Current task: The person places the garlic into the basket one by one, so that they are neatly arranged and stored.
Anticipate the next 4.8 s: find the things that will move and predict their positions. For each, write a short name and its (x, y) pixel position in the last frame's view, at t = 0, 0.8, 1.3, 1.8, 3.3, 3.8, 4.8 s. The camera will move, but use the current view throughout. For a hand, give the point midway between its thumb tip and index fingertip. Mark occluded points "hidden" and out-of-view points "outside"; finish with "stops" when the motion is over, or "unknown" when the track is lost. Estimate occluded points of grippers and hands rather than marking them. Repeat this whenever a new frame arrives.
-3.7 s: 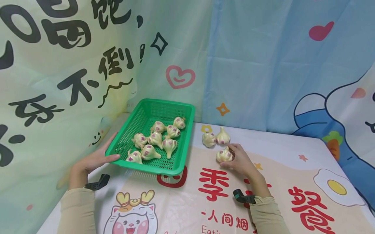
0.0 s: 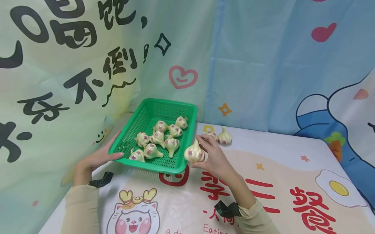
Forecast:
white garlic bulb with purple marks: (195, 153) (182, 146) (173, 142) (165, 142) (161, 139) (163, 144) (163, 145)
right hand: (198, 149) (184, 142) (178, 139) (168, 139) (166, 137) (167, 142) (166, 144)

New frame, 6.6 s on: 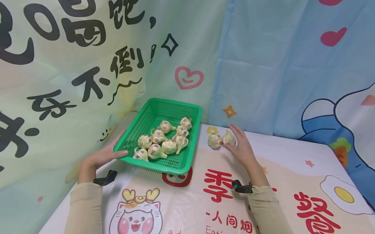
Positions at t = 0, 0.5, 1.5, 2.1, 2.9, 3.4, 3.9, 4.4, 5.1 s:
right hand: (229, 134) (235, 138) (233, 137) (233, 136) (234, 135) (236, 135) (237, 136) stops

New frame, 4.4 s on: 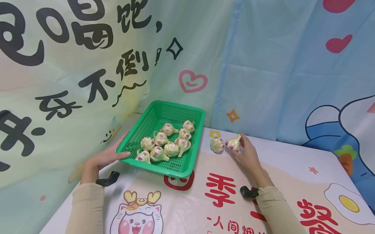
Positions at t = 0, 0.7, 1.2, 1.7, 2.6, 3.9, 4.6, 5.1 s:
white garlic bulb with purple marks: (233, 144) (233, 145) (232, 145) (229, 144) (217, 142) (192, 146) (179, 152) (177, 153)
right hand: (239, 141) (239, 143) (238, 143) (235, 142) (223, 140) (198, 142) (186, 149) (184, 149)

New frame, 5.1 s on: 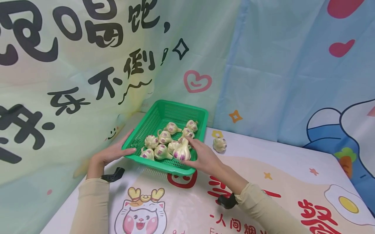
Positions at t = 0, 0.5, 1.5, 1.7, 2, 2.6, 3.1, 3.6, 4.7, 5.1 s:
white garlic bulb with purple marks: (182, 151) (181, 152) (178, 156) (178, 158) stops
right hand: (188, 148) (186, 149) (184, 155) (187, 160) (186, 160) (183, 151) (183, 152) (183, 154) (190, 141) (213, 127)

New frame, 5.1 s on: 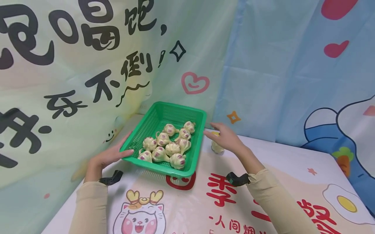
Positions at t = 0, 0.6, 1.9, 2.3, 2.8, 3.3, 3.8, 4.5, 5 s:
white garlic bulb with purple marks: (217, 148) (217, 148) (218, 145) (218, 145) (218, 144) (219, 145) (223, 144) stops
right hand: (211, 128) (228, 135) (224, 145) (224, 145) (223, 144) (224, 145) (227, 142) stops

